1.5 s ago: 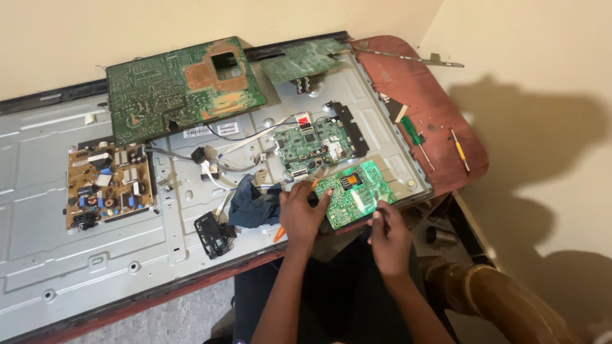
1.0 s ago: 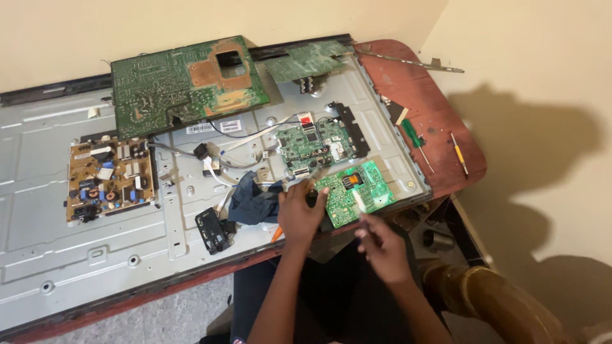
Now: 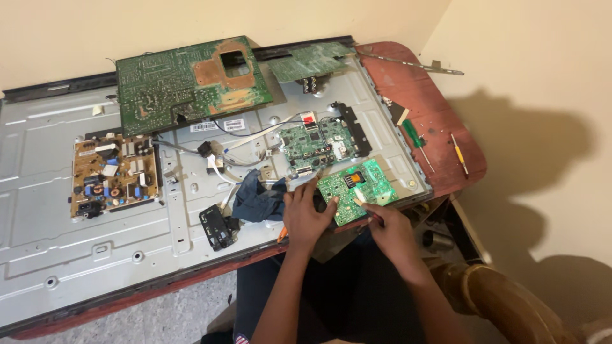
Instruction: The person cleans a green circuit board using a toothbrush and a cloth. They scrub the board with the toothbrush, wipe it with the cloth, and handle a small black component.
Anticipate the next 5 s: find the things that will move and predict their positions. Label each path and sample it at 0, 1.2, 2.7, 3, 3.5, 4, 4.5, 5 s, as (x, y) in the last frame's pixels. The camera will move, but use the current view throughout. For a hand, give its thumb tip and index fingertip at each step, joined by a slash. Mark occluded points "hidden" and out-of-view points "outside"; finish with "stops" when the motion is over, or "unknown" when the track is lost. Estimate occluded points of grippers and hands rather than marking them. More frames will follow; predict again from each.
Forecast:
orange toothbrush: (301, 203) (299, 200) (373, 226) (356, 228) (370, 230) (373, 222) (325, 182) (312, 185)
thin red-handled scraper tool: (373, 215) (358, 190) hidden hidden hidden hidden (388, 215) (389, 188)
left hand: (336, 200)/(315, 178) (339, 208)/(323, 178) (346, 228)/(319, 190) (344, 228)/(321, 191) (343, 228)/(320, 191) (343, 226)/(318, 192) (330, 188)/(330, 175) (344, 171)/(335, 170)
right hand: (371, 218)/(366, 201) (363, 195)/(365, 191) (373, 251)/(376, 234) (375, 251)/(375, 230) (378, 256)/(376, 233) (381, 255)/(381, 236) (388, 222)/(387, 206) (384, 191)/(376, 182)

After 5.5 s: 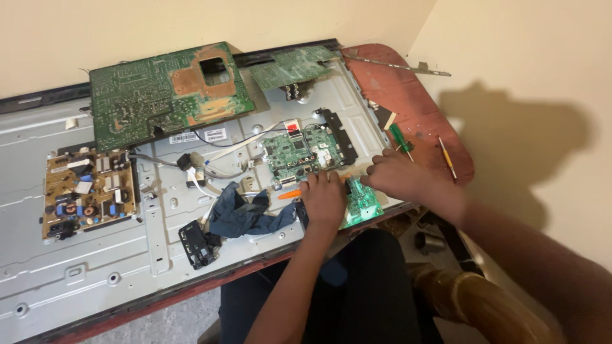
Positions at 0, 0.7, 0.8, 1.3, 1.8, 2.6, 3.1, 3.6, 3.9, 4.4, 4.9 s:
thin red-handled scraper tool: hidden hidden hidden (373, 191) (373, 189) (372, 185) hidden hidden hidden (373, 188) (399, 202)
right hand: (380, 185)/(372, 184) (384, 186)/(372, 181) (384, 189)/(373, 183) (376, 190)/(377, 195) (381, 188)/(381, 193) (381, 191)/(378, 185) (382, 191)/(373, 184) (371, 199)/(373, 189) (363, 192)/(365, 190) (368, 191)/(368, 194) (375, 182)/(376, 192)

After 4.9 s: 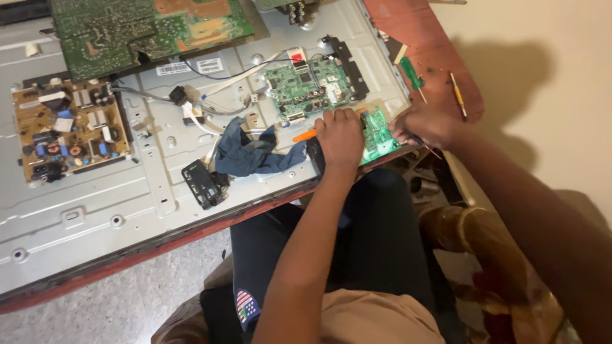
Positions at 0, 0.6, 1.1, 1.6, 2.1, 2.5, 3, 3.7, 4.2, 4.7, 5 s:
small bright green circuit board: (372, 136) (374, 134) (373, 136) (362, 152) (367, 151) (365, 150) (363, 151) (364, 151) (367, 152) (363, 151) (362, 158)
orange toothbrush: (321, 131) (323, 128) (321, 132) (393, 150) (384, 175) (395, 168) (383, 157) (385, 183) (386, 197) (388, 182) (371, 169)
thin red-handled scraper tool: (421, 143) (393, 130) hidden hidden hidden hidden hidden hidden hidden hidden hidden
black plastic speaker housing: (316, 155) (318, 156) (315, 156) (333, 171) hidden hidden hidden (332, 178) (333, 179) (329, 174) (328, 180)
left hand: (351, 121)/(348, 120) (352, 119)/(350, 119) (352, 120)/(348, 120) (398, 145)/(410, 138) (364, 170)/(339, 140) (365, 171)/(339, 141) (364, 172)/(337, 142) (350, 184)/(316, 138) (349, 188)/(322, 139) (347, 194)/(309, 140) (346, 196)/(305, 141)
right hand: (395, 122)/(395, 133) (398, 133)/(390, 122) (397, 121)/(392, 112) (395, 200)/(386, 193) (397, 204)/(400, 178) (400, 201)/(401, 174) (397, 185)/(397, 162) (404, 208)/(405, 184) (404, 221)/(404, 196) (390, 213)/(390, 189) (385, 200)/(377, 176)

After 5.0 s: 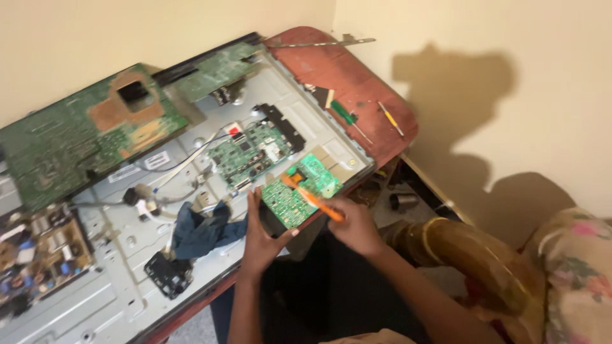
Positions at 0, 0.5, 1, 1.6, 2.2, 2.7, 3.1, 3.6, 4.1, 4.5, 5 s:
small bright green circuit board: (301, 192) (295, 189) (298, 188) (301, 185) (284, 163) (283, 155) stops
orange toothbrush: (314, 200) (288, 205) (323, 221) (338, 204) (344, 202) (342, 202) (343, 204) (343, 200) (338, 201) (342, 196) (386, 189)
thin red-handled scraper tool: hidden hidden hidden hidden (349, 230) (349, 230) (351, 232) (350, 229) (350, 229) (357, 220) (370, 202)
black plastic speaker housing: (272, 221) (265, 219) (266, 217) (273, 219) (289, 187) (288, 181) (292, 177) (287, 173) stops
left hand: (297, 230)/(247, 190) (292, 229)/(240, 187) (293, 228)/(245, 186) (288, 231)/(262, 189) (271, 210)/(251, 178) (270, 201)/(251, 177) (270, 197)/(251, 177) (267, 196)/(251, 176) stops
right hand: (333, 226)/(321, 205) (315, 221)/(303, 201) (349, 234)/(345, 229) (341, 241)/(334, 233) (345, 239)/(338, 232) (346, 241)/(339, 235) (347, 242)/(339, 236) (347, 240)/(339, 234) (345, 237)/(339, 235) (343, 230)/(339, 226) (384, 193)/(372, 201)

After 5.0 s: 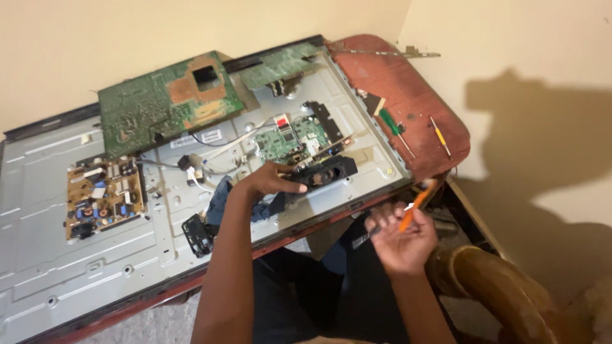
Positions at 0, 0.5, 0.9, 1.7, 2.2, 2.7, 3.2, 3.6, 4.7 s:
small bright green circuit board: (323, 153) (314, 150) (308, 150) (305, 144) (306, 146) (308, 151) (303, 153) (314, 163) (273, 136)
orange toothbrush: (416, 204) (379, 163) (375, 182) (391, 170) (381, 174) (373, 179) (358, 176) (358, 176) (399, 177)
thin red-handled scraper tool: (397, 214) (368, 196) (348, 183) (351, 185) (345, 180) (344, 183) (345, 174) (352, 182) (361, 235)
black plastic speaker housing: (323, 175) (318, 175) (321, 171) (322, 171) (320, 171) (319, 171) (318, 170) (322, 178) (329, 200)
left hand: (300, 189)/(292, 168) (300, 191)/(292, 168) (299, 191)/(290, 168) (301, 193)/(291, 168) (298, 190)/(292, 166) (296, 190)/(294, 166) (298, 189)/(293, 161) (311, 188)/(290, 147) (328, 222)/(300, 176)
right hand: (413, 208)/(398, 213) (354, 164)/(351, 153) (350, 184)/(351, 179) (354, 180)/(351, 183) (356, 175)/(347, 181) (355, 177)/(346, 184) (337, 177)/(338, 175) (350, 194)/(347, 186) (386, 191)/(388, 188)

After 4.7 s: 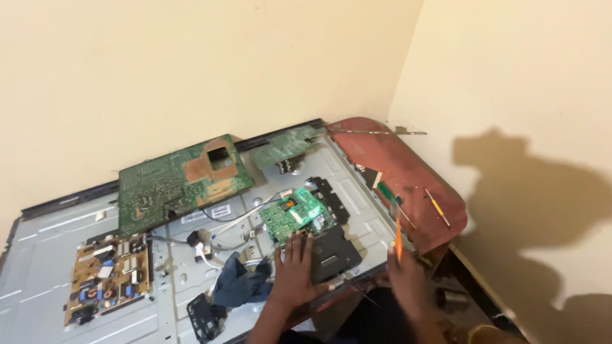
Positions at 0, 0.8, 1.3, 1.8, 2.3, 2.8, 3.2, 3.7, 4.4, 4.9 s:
orange toothbrush: (398, 235) (364, 192) stops
thin red-handled scraper tool: (361, 292) (352, 266) (350, 261) (349, 255) (346, 253) (357, 252) (356, 251) (355, 250) (356, 244) (357, 238)
black plastic speaker housing: (331, 254) (334, 243) (336, 242) (343, 244) (342, 243) (346, 241) (339, 243) (344, 247) (345, 237) (346, 240)
left hand: (329, 277)/(303, 229) (330, 274)/(313, 238) (336, 268)/(320, 247) (326, 262)/(320, 251) (326, 263)/(320, 252) (329, 261)/(323, 248) (328, 261)/(323, 248) (330, 266)/(324, 251) (333, 256)/(324, 246) (333, 259)/(323, 238)
right hand: (386, 247)/(388, 245) (352, 270)/(358, 261) (356, 249)/(358, 240) (352, 258)/(363, 259) (355, 253)/(352, 272) (357, 256)/(362, 255) (359, 251)/(360, 246) (358, 251)/(367, 245) (362, 258)/(367, 248) (359, 256)/(356, 245)

